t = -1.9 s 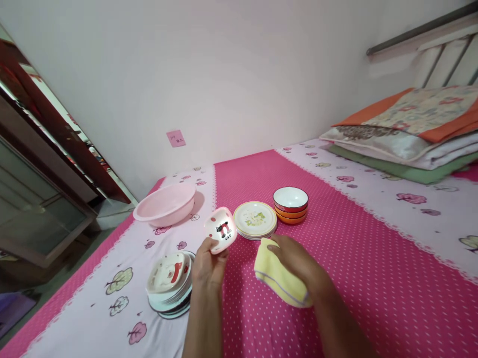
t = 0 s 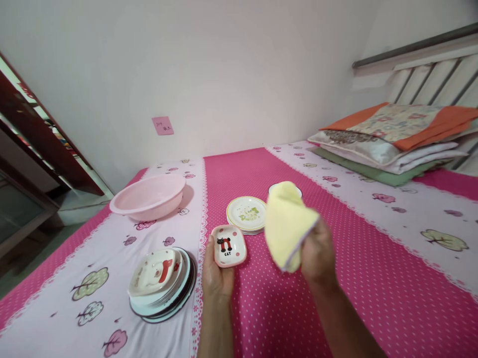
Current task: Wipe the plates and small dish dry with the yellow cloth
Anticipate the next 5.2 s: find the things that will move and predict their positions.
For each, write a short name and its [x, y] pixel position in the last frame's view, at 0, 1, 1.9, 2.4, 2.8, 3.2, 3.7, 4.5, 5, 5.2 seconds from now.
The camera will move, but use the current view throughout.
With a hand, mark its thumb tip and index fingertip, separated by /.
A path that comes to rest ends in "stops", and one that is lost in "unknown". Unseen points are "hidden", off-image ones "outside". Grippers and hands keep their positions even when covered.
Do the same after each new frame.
small square dish with black cat print: [228, 246] hidden [237, 248] [239, 246] [236, 239] [235, 246] [240, 251] [245, 271] [244, 249] [249, 249]
yellow cloth: [288, 226] [236, 252] [247, 238] [255, 254] [251, 249] [256, 243] [280, 241] [260, 264] [258, 263] [261, 258]
right hand: [291, 221]/[287, 212] [230, 255]/[226, 239] [248, 253]/[241, 261] [257, 235]/[248, 228] [247, 238]/[237, 233] [240, 254]/[240, 266] [285, 222]/[277, 214] [253, 253]/[244, 245] [248, 243]/[244, 236] [254, 243]/[247, 236]

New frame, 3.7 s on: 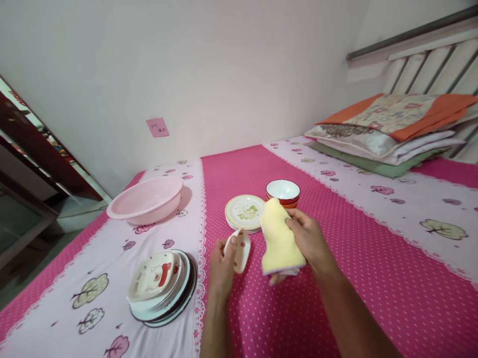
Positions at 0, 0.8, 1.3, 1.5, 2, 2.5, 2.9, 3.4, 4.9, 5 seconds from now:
small square dish with black cat print: [239, 251] [244, 271] [243, 249] [248, 249] [241, 251] [239, 238] [250, 269] [234, 242] [220, 238] [219, 244]
yellow cloth: [279, 239] [259, 263] [257, 263] [260, 257] [260, 261] [252, 266] [266, 267] [250, 267] [268, 261] [272, 233]
left hand: [234, 234]/[235, 247] [250, 246]/[252, 250] [244, 241]/[244, 249] [253, 245]/[254, 245] [245, 240]/[244, 250] [226, 239]/[237, 242] [246, 241]/[244, 254] [218, 239]/[222, 246] [231, 245]/[230, 242] [237, 245]/[236, 240]
right hand: [283, 220]/[275, 212] [252, 253]/[242, 245] [246, 242]/[243, 235] [252, 243]/[246, 235] [247, 246]/[245, 238] [241, 241]/[239, 235] [249, 251]/[241, 241] [238, 246]/[238, 236] [260, 251]/[251, 237] [268, 237]/[262, 226]

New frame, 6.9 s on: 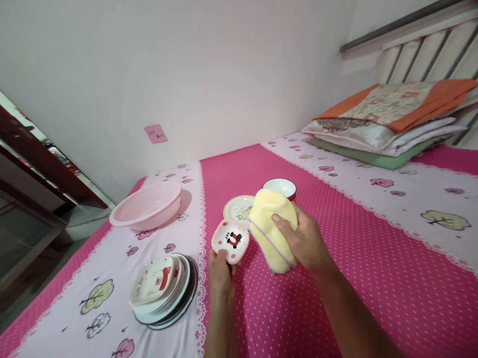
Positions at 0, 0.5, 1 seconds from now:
yellow cloth: [272, 228] [250, 238] [249, 239]
left hand: [229, 250]/[227, 247] [241, 241]/[235, 229] [235, 235]/[240, 226]
right hand: [273, 214]/[272, 209] [252, 247]/[242, 237] [250, 252]/[234, 249]

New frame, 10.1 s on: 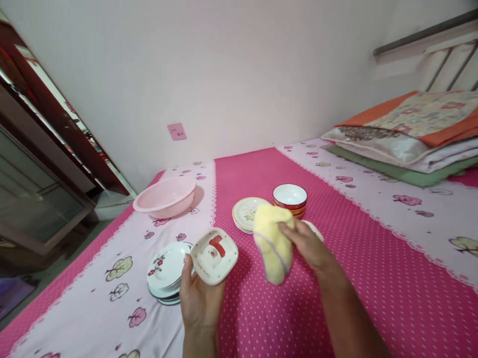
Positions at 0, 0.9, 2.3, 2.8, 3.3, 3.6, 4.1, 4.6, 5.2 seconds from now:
square dish with red bear print: [214, 256] [220, 256] [223, 254] [233, 256] [226, 260] [222, 259] [214, 258] [212, 252] [213, 252]
yellow cloth: [273, 240] [243, 252] [236, 267] [258, 262] [281, 257] [232, 265] [230, 249] [226, 255] [235, 253]
left hand: [190, 253]/[198, 240] [213, 250]/[221, 235] [227, 254]/[218, 236] [243, 262]/[229, 237] [204, 250]/[217, 242] [210, 249]/[224, 241] [204, 248]/[216, 237] [210, 248]/[212, 234] [212, 248]/[215, 234]
right hand: [275, 223]/[268, 218] [247, 235]/[238, 231] [229, 255]/[225, 254] unknown

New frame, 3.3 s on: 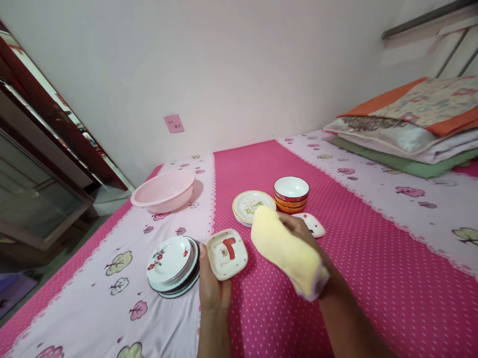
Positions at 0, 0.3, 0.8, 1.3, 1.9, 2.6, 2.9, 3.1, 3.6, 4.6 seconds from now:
square dish with red bear print: [227, 254] [222, 253] [214, 252] [212, 246] [213, 246] [224, 249] [230, 253] [245, 264] [242, 260] [236, 235]
yellow cloth: [285, 251] [231, 260] [230, 242] [227, 248] [235, 246] [244, 244] [277, 241] [250, 236] [262, 263] [246, 220]
left hand: [204, 244]/[218, 235] [210, 242]/[225, 235] [204, 242]/[216, 231] [210, 242]/[212, 228] [212, 242]/[215, 227] [210, 242]/[217, 233] [226, 248]/[227, 246] [245, 254]/[247, 262] [240, 249]/[239, 243] [224, 240]/[228, 237]
right hand: [265, 224]/[264, 233] [222, 276]/[219, 252] [228, 268]/[220, 264] [226, 263]/[222, 262] unknown

